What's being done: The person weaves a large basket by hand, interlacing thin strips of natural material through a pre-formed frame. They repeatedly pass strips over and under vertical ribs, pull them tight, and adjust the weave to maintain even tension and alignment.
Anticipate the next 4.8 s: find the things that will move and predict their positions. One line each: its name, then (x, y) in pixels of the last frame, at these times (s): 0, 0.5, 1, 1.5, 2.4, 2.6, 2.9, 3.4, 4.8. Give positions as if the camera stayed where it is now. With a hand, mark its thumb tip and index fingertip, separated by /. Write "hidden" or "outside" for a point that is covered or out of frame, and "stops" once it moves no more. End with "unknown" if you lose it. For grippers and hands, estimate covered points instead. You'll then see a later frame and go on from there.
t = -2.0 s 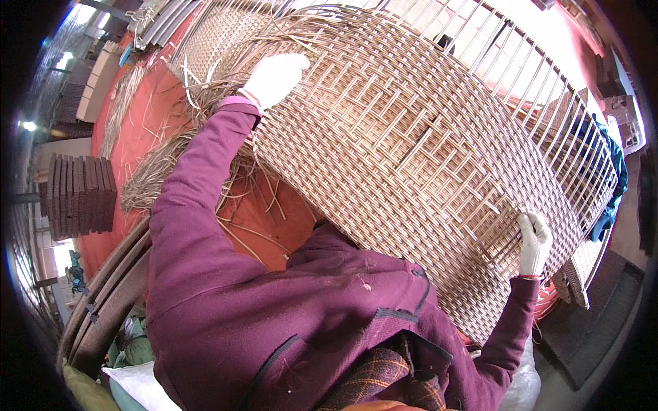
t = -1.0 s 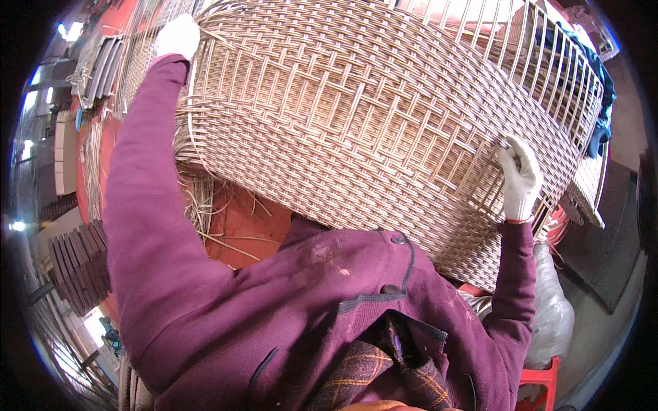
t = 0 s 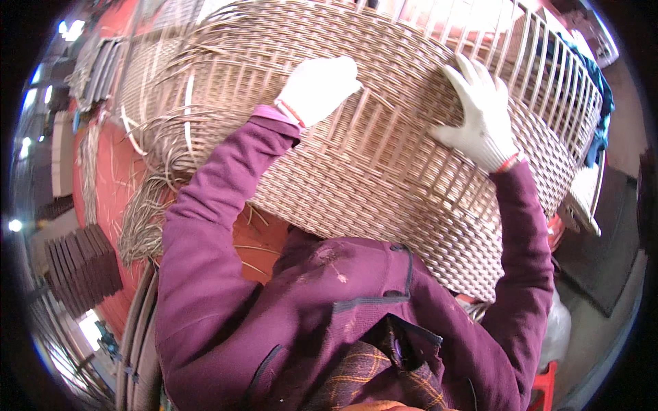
tan rattan weaving strip: (366, 89) (330, 81) (457, 138) (500, 163) (502, 240) (505, 236) (503, 226) (504, 221) hidden
left hand: (353, 88)/(349, 83) (292, 73)/(286, 72) (415, 140)/(414, 131) (470, 174)/(471, 166) (499, 242)/(505, 234) (524, 221)/(527, 216) (532, 221)/(531, 215) (541, 214)/(541, 204) (554, 224)/(558, 215)
right hand: (440, 126)/(450, 66) (447, 126)/(442, 81) (493, 168)/(494, 169) (530, 192)/(531, 185) (505, 246)/(522, 243) (512, 254)/(523, 250) (516, 249)/(513, 243) (526, 240)/(522, 232) (544, 245)/(540, 237)

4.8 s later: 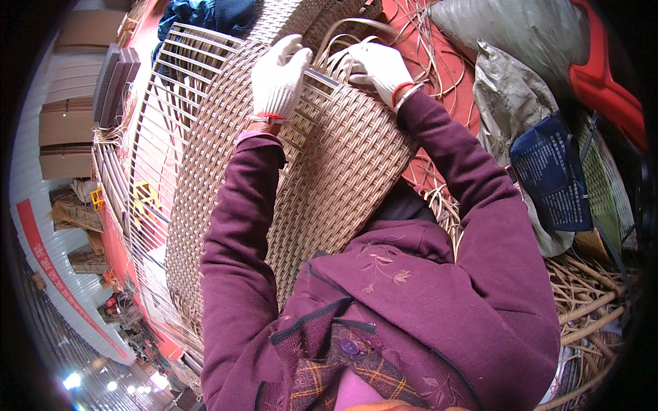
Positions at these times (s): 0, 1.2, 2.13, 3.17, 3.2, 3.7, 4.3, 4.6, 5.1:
bunch of long tan rattan strips: (341, 60) (351, 93) (350, 93) (340, 87) (338, 85) (343, 63) (331, 57) (308, 73) (265, 86)
left hand: (305, 53)/(300, 45) (342, 105)/(349, 97) (343, 109)/(348, 94) (333, 96)/(337, 81) (326, 88)/(329, 74) (333, 53)/(329, 50) (331, 89)/(336, 69) (329, 94)/(311, 68) (277, 103)/(280, 92)
right hand: (353, 48)/(346, 54) (367, 98)/(358, 98) (390, 121)/(373, 115) (345, 88)/(350, 85) (344, 87)/(348, 84) (344, 84)/(346, 80) (326, 71)/(316, 66) (288, 97)/(277, 88) (241, 20)/(236, 20)

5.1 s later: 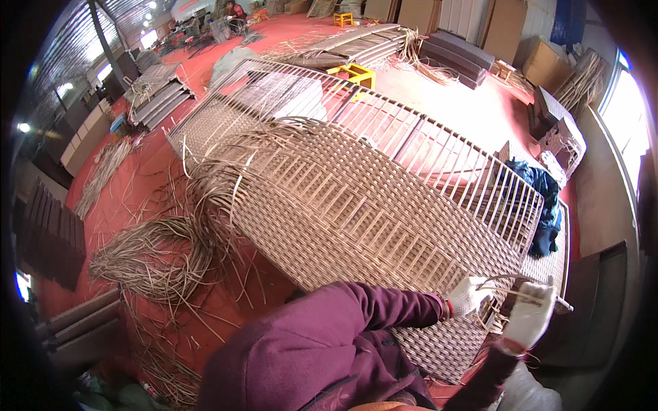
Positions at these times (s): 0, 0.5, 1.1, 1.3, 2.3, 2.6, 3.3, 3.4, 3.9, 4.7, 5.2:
bunch of long tan rattan strips: (506, 288) (429, 237) (424, 217) (391, 213) (360, 207) (371, 216) (357, 214) (352, 208) (339, 209) (320, 188) (356, 208)
left hand: (491, 291)/(494, 290) (476, 285)/(475, 296) (398, 198)/(407, 211) (339, 151)/(353, 165) (245, 123)/(257, 127) (249, 127)/(260, 132) (252, 130)/(264, 137) (252, 131)/(264, 138) (253, 133)/(265, 141) (258, 140)/(276, 152) (344, 190)/(357, 196)
right hand: (552, 289)/(549, 276) (409, 178)/(409, 174) (448, 263)/(443, 261) (442, 262)/(440, 259) (435, 242)/(431, 239) (468, 267)/(466, 264) (442, 270)/(442, 283) (439, 264)/(438, 279) (421, 259)/(419, 273) (361, 218)/(361, 223) (369, 216)/(369, 219)

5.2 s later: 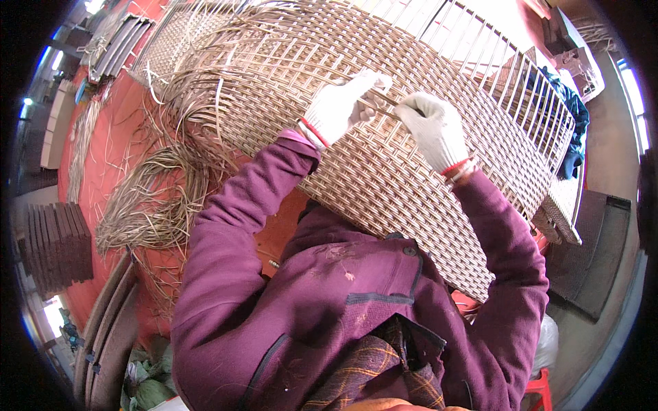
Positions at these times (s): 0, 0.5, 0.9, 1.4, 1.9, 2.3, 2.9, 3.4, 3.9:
bunch of long tan rattan strips: (382, 99) (438, 113) (458, 142) (492, 163) (482, 169) (484, 167) (472, 140) (485, 174) (471, 169)
left hand: (364, 76)/(381, 82) (331, 42)/(351, 53) (388, 45)/(404, 62) (492, 132)/(496, 155) (477, 128)/(484, 150) (434, 87)/(449, 108) (475, 147)/(477, 163) (481, 165)/(488, 162) (462, 141)/(463, 135)
right hand: (402, 109)/(401, 113) (550, 211)/(549, 210) (555, 266)/(559, 265) (502, 177)/(502, 164) (490, 195)/(483, 204) (523, 240)/(523, 241) (481, 151)/(478, 133) (491, 167)/(485, 163) (476, 178)/(473, 173)

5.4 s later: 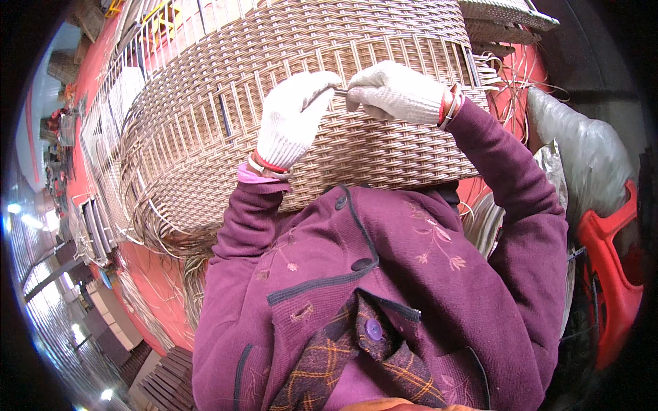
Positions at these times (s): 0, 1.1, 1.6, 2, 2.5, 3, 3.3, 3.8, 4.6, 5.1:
bunch of long tan rattan strips: (341, 91) (470, 61) (466, 62) (469, 66) (471, 63) (458, 53) (448, 57) (447, 58) (450, 61) (443, 63)
left hand: (331, 96)/(337, 82) (462, 61)/(457, 65) (451, 60)/(448, 67) (465, 73)/(459, 78) (472, 66)/(467, 72) (450, 63)/(443, 68) (447, 67)/(453, 67) (442, 57)/(447, 51) (448, 60)/(452, 63) (441, 60)/(438, 71)
right hand: (351, 97)/(355, 109) (479, 66)/(476, 67) (471, 70)/(469, 69) (467, 70)/(461, 66) (472, 64)/(463, 51) (464, 59)/(460, 54) (452, 62)/(452, 62) (453, 63)/(450, 61) (457, 67)/(452, 62) (449, 69)/(441, 59)

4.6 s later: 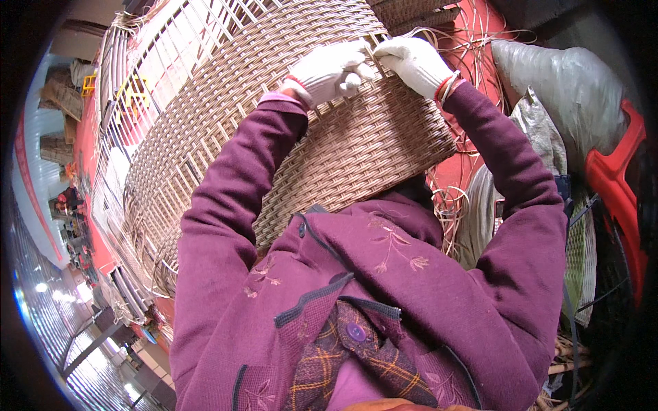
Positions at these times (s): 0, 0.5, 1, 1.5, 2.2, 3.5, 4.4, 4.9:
bunch of long tan rattan strips: (370, 55) (354, 65) (348, 64) (324, 75) (308, 83) (282, 102) (256, 123) (238, 128)
left hand: (363, 58)/(374, 57) (347, 65)/(352, 75) (347, 68)/(348, 82) (320, 85)/(326, 81) (311, 98)/(310, 108) (284, 113)/(279, 112) (260, 124)/(262, 137) (242, 135)/(242, 141)
right hand: (380, 59)/(375, 55) (362, 68)/(353, 61) (354, 57)/(349, 53) (332, 78)/(332, 68) (326, 83)/(321, 79) (281, 102)/(276, 97) (258, 120)/(251, 117) (240, 129)/(235, 124)

